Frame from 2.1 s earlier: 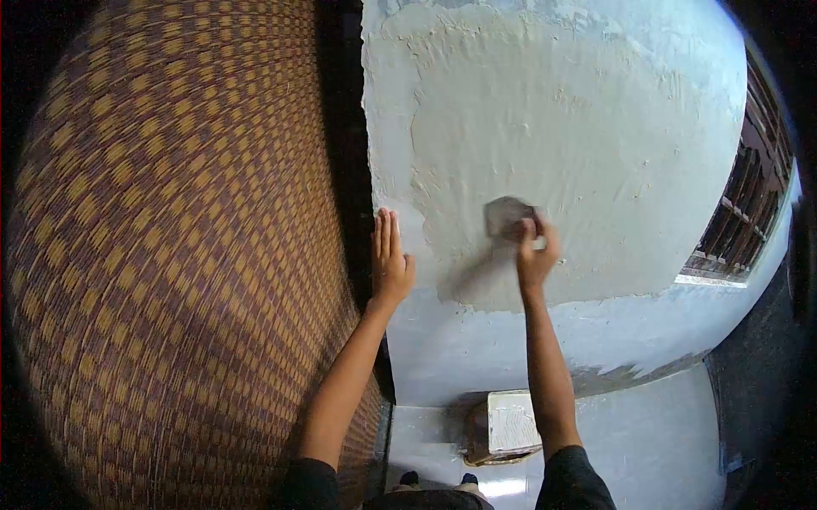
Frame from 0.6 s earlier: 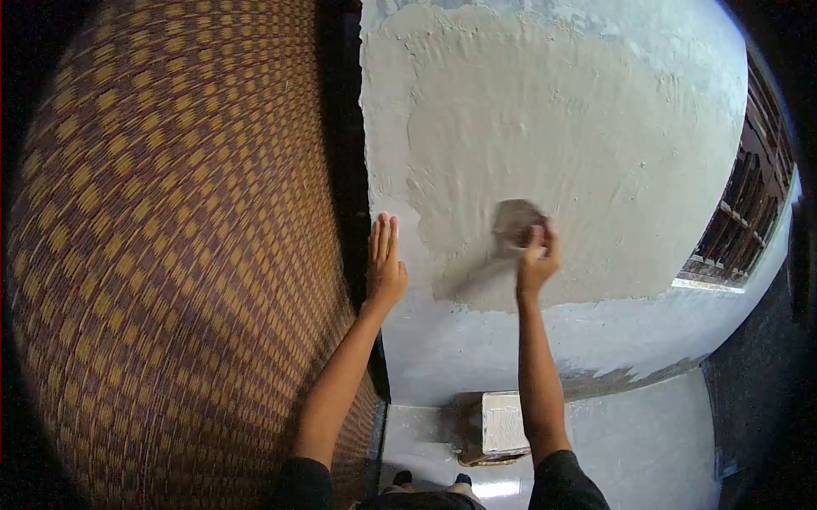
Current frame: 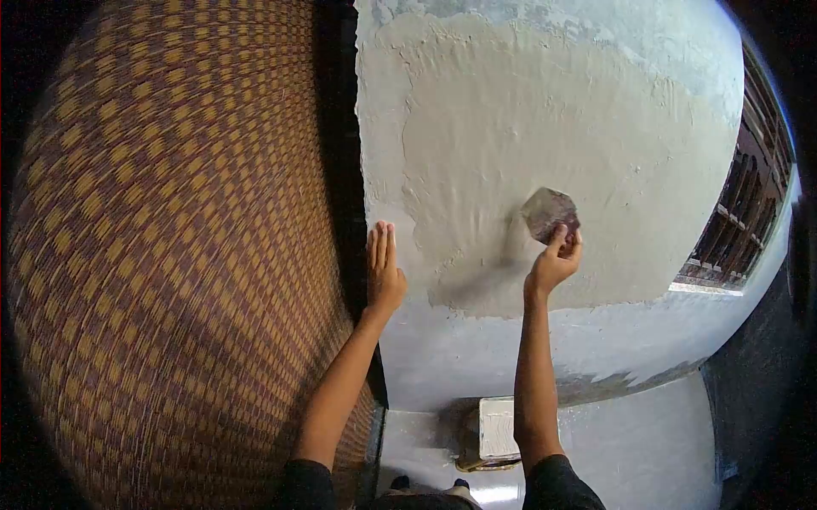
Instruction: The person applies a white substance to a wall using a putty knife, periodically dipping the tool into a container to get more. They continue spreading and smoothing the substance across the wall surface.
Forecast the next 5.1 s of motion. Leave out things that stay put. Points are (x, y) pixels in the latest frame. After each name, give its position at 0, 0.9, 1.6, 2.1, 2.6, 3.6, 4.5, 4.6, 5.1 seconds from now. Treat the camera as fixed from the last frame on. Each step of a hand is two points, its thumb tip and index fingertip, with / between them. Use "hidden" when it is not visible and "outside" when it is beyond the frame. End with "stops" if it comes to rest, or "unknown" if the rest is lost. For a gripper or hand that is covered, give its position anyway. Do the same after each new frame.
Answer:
reddish plastic putty scraper: (550, 214) (489, 220) (581, 235) (566, 235) (522, 231) (624, 250) (553, 402) (549, 411) (534, 424)
right hand: (547, 224)/(553, 220) (510, 223)/(514, 215) (576, 245)/(580, 243) (574, 242)/(578, 239) (536, 236)/(539, 228) (635, 258)/(634, 253) (558, 399)/(556, 397) (555, 408)/(553, 406) (542, 427)/(538, 423)

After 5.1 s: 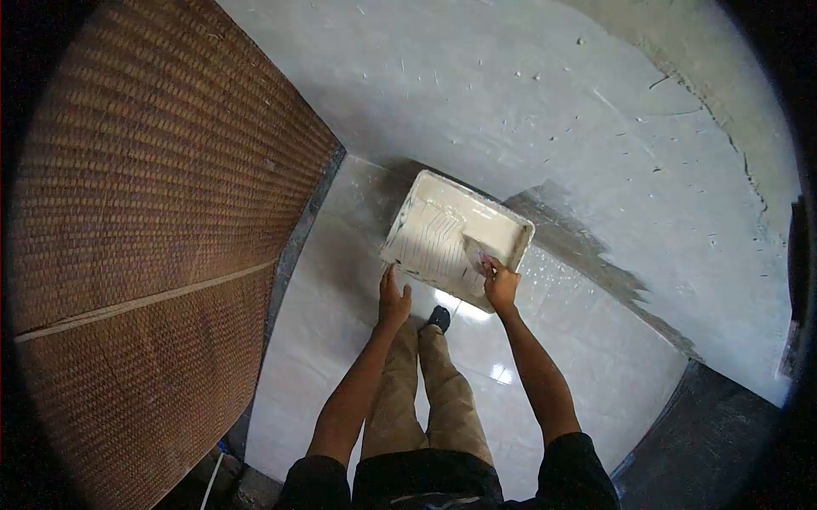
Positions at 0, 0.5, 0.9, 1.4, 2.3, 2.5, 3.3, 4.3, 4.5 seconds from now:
reddish plastic putty scraper: (480, 256) (469, 291) (471, 291) (468, 286) (491, 287) (501, 292) (504, 257) (193, 6) outside
left hand: (407, 286)/(392, 263) (414, 295)/(399, 273) (412, 294)/(399, 273) (401, 297)/(389, 277) (403, 303)/(390, 282) (407, 303)/(394, 281) (377, 236)/(359, 200) (149, 51)/(143, 28) (145, 20)/outside
right hand: (486, 269)/(486, 260) (473, 302)/(463, 292) (476, 294)/(467, 287) (475, 284)/(468, 280) (492, 283)/(491, 277) (500, 287)/(499, 281) (523, 263)/(516, 242) (198, 31)/(205, 19) (178, 8)/outside

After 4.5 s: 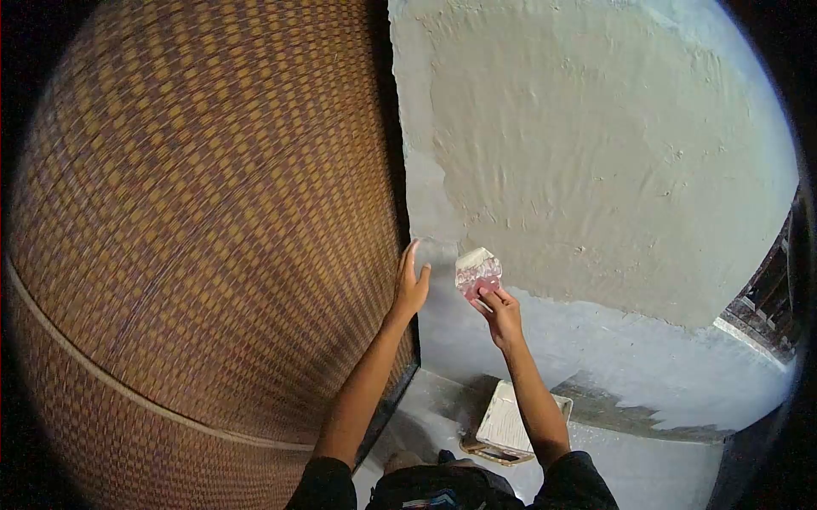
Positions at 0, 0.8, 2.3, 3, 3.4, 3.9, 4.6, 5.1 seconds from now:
reddish plastic putty scraper: (479, 273) (471, 231) (470, 247) (472, 244) (522, 210) (469, 232) (468, 223) (480, 226)
left hand: (427, 265)/(417, 240) (429, 208)/(421, 174) (440, 214)/(434, 180) (440, 214)/(436, 182) (436, 211)/(432, 179) stops
right hand: (484, 291)/(480, 284) (459, 250)/(468, 235) (463, 263)/(469, 252) (482, 258)/(479, 248) (536, 223)/(540, 211) (493, 243)/(488, 230) (484, 228)/(490, 220) (494, 234)/(498, 226)

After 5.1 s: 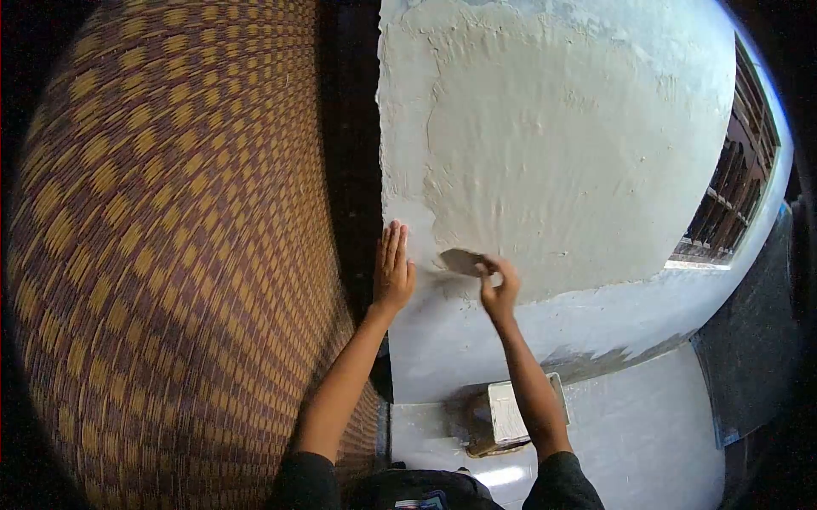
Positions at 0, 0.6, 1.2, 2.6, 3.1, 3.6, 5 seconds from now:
reddish plastic putty scraper: (465, 263) (562, 242) (506, 258) (508, 265) (517, 253) (456, 289) (584, 260)
right hand: (482, 266)/(486, 258) (566, 254)/(573, 248) (511, 265)/(517, 258) (513, 272)/(519, 266) (533, 263)/(538, 251) (478, 290)/(480, 282) (589, 268)/(593, 261)

